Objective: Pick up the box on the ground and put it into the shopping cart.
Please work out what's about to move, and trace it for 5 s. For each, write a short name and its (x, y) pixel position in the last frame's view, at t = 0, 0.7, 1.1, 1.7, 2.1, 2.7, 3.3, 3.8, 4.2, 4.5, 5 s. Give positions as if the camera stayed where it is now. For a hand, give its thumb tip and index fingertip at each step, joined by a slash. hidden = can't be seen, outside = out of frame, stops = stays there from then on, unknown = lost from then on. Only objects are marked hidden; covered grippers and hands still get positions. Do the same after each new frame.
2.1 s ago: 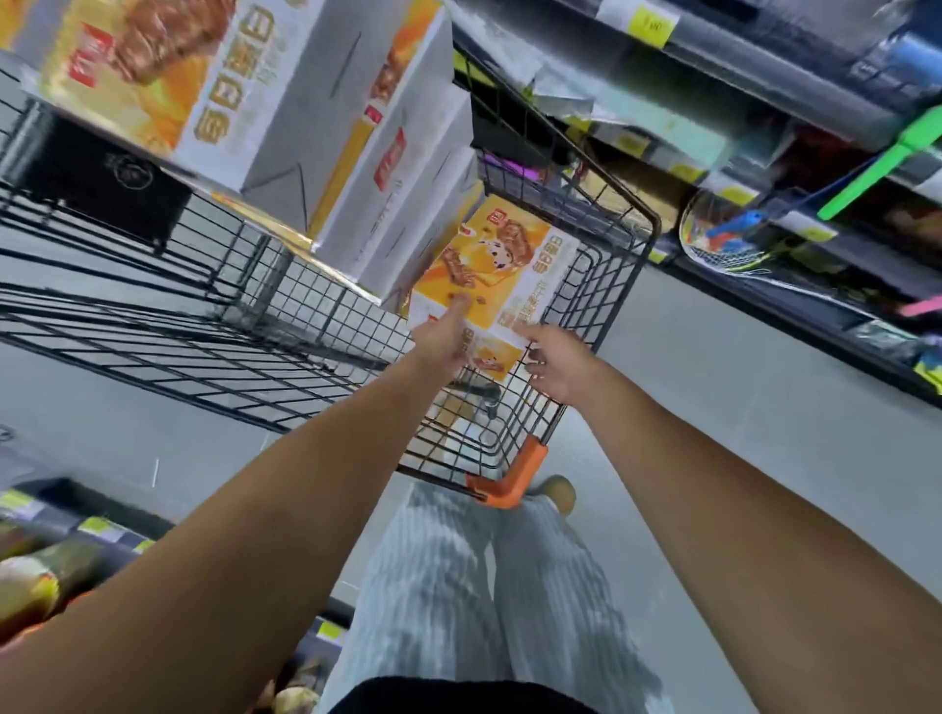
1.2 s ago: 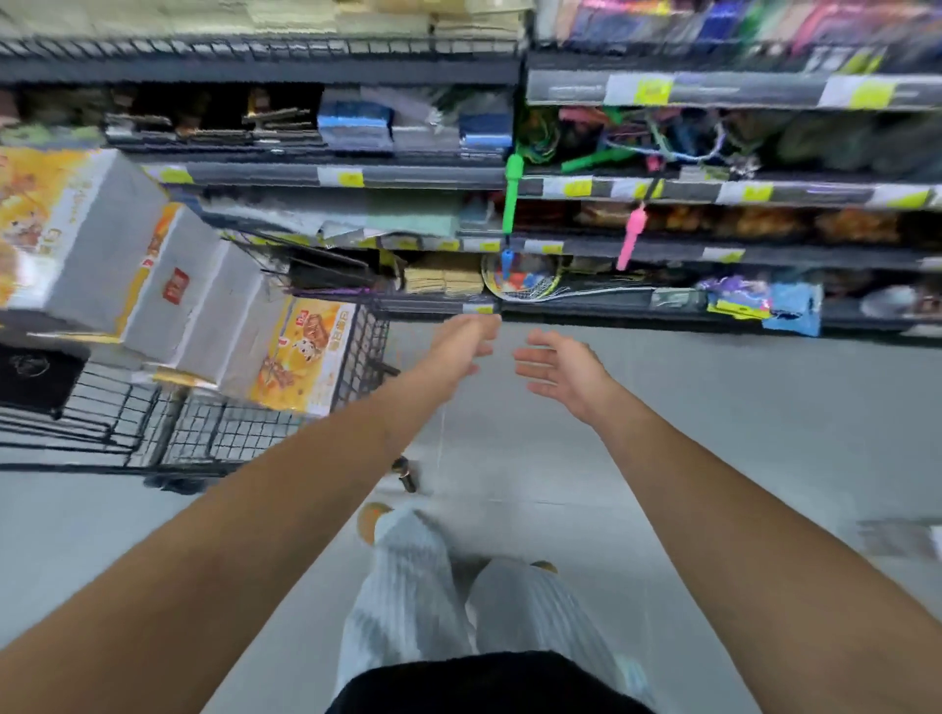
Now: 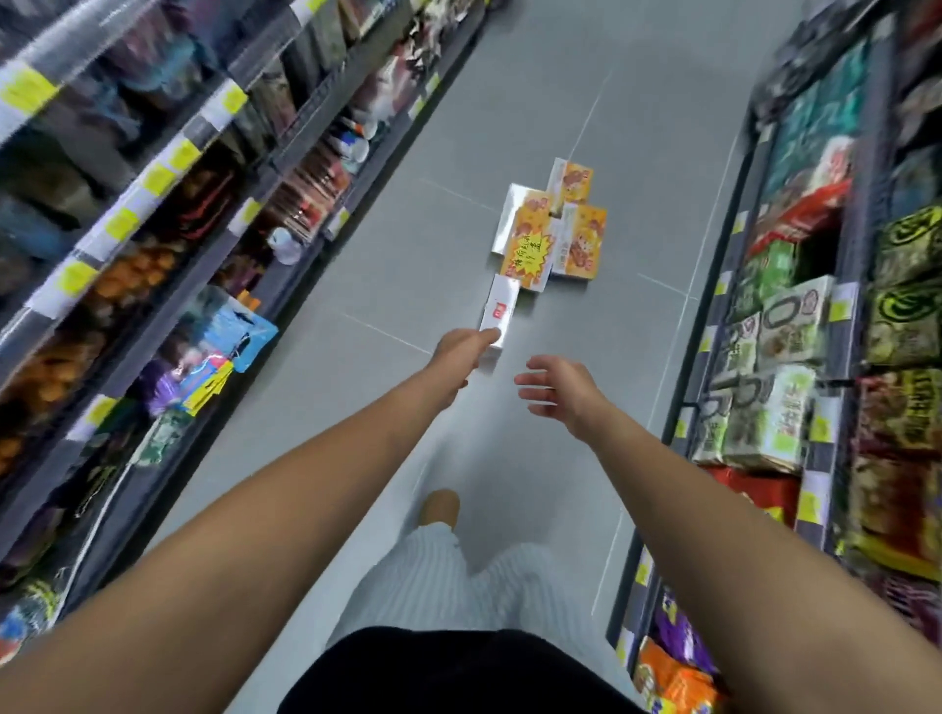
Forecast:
yellow and white snack box: (500, 309) (500, 309) (500, 309) (499, 308) (513, 308) (532, 263) (437, 295) (157, 660) outside outside outside
left hand: (498, 329)/(493, 334) (585, 252)/(544, 252) (542, 284)/(501, 277) (512, 320)/(478, 310) (521, 306)/(498, 310) (512, 269)/(521, 273) (426, 298)/(415, 342) outside outside outside unknown
right hand: (531, 362)/(524, 369) (614, 249)/(610, 252) (563, 280)/(559, 288) (530, 325)/(528, 326) (529, 312)/(528, 317) (548, 249)/(546, 268) (446, 261)/(454, 286) (142, 616)/(189, 625) outside outside outside

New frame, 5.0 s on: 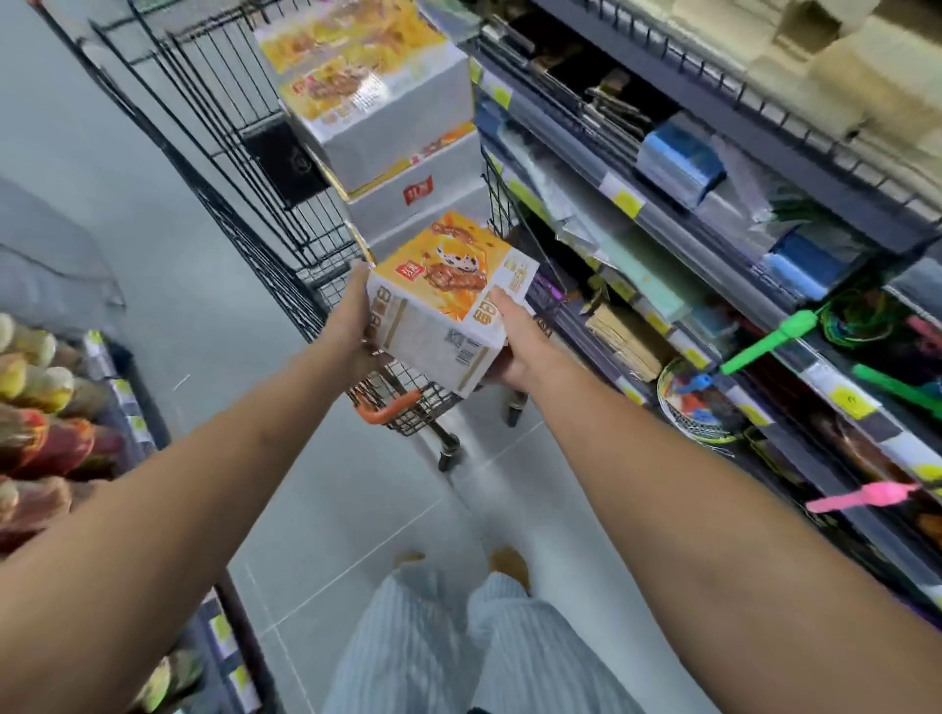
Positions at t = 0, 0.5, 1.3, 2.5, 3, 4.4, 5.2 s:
yellow and white snack box: (449, 299) (455, 279) (460, 269) hidden hidden hidden hidden
left hand: (360, 259)/(412, 294) (434, 277)/(424, 295) (449, 279)/(447, 287) outside outside outside outside
right hand: (487, 284)/(465, 312) (467, 284)/(461, 305) (489, 294)/(482, 299) outside outside outside outside

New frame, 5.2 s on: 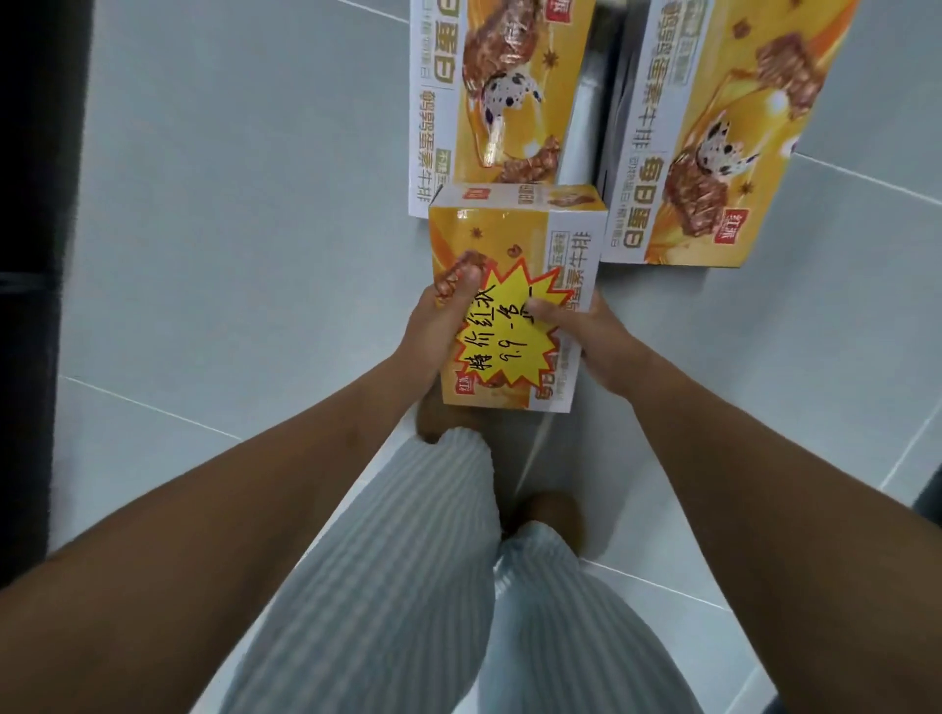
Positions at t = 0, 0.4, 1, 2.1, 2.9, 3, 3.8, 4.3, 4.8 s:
snack box with starburst price tag: (514, 299) (535, 296) hidden hidden hidden hidden outside outside outside
left hand: (480, 270)/(497, 284) (470, 272)/(444, 273) unknown
right hand: (514, 307)/(537, 282) (578, 275)/(568, 282) unknown

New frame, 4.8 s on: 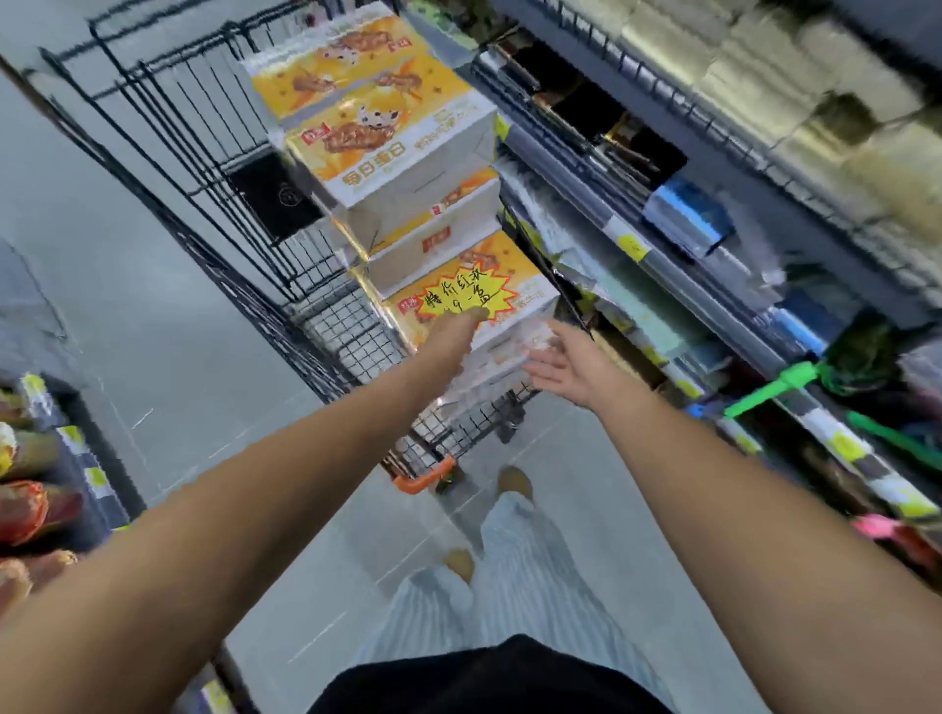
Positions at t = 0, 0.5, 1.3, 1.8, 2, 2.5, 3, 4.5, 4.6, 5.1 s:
left hand: (486, 312)/(476, 323) (839, 499)/(796, 482) unknown
right hand: (542, 324)/(537, 340) (906, 521)/(860, 509) outside unknown

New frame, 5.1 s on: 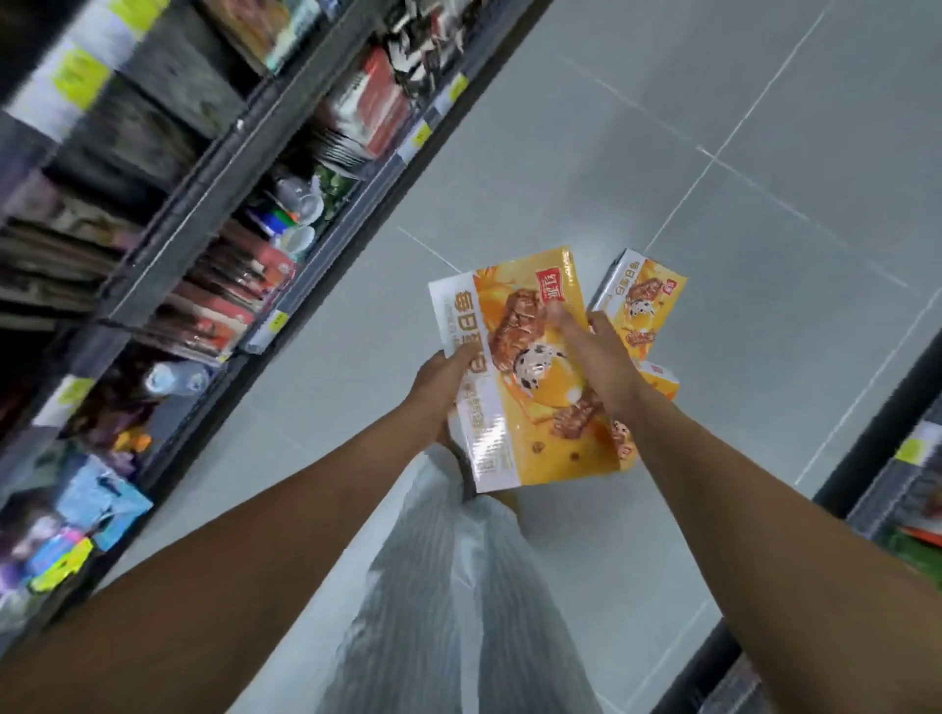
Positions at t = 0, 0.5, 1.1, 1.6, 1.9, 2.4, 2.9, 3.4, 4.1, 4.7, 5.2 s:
yellow and white snack box: (530, 371) (312, 601) outside outside outside outside outside outside outside outside outside
left hand: (475, 348)/(484, 358) (181, 691)/(269, 619) outside unknown
right hand: (548, 302)/(567, 313) (269, 521)/(330, 532) unknown

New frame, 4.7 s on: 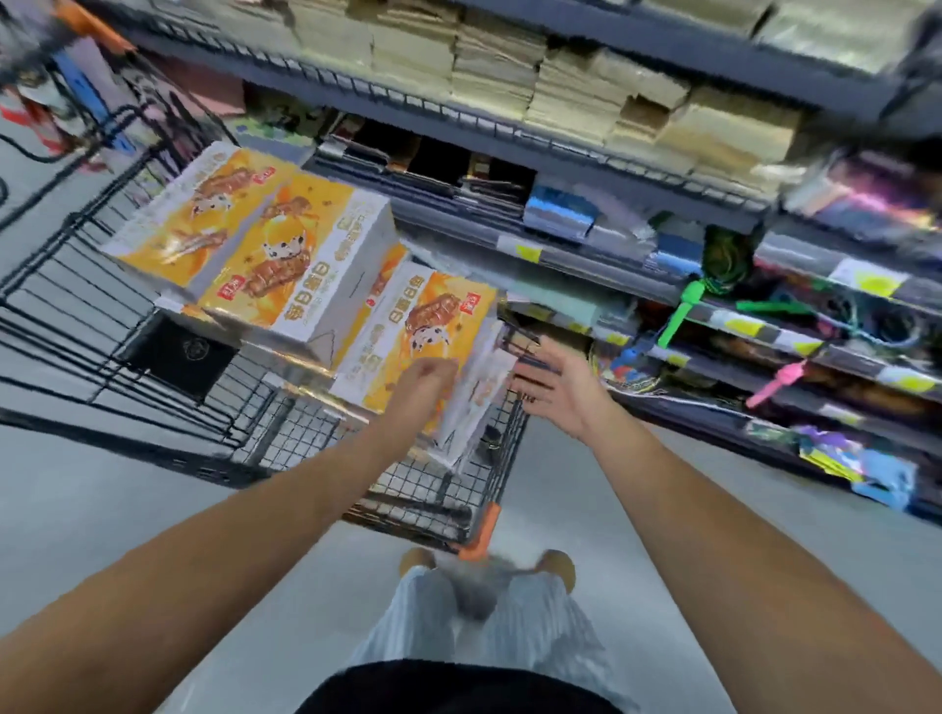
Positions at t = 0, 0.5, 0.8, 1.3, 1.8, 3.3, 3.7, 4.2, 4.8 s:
left hand: (453, 361)/(455, 368) (836, 484)/(804, 478) outside outside outside outside outside outside outside
right hand: (537, 343)/(523, 357) (907, 529)/(868, 524) outside outside outside outside outside outside outside

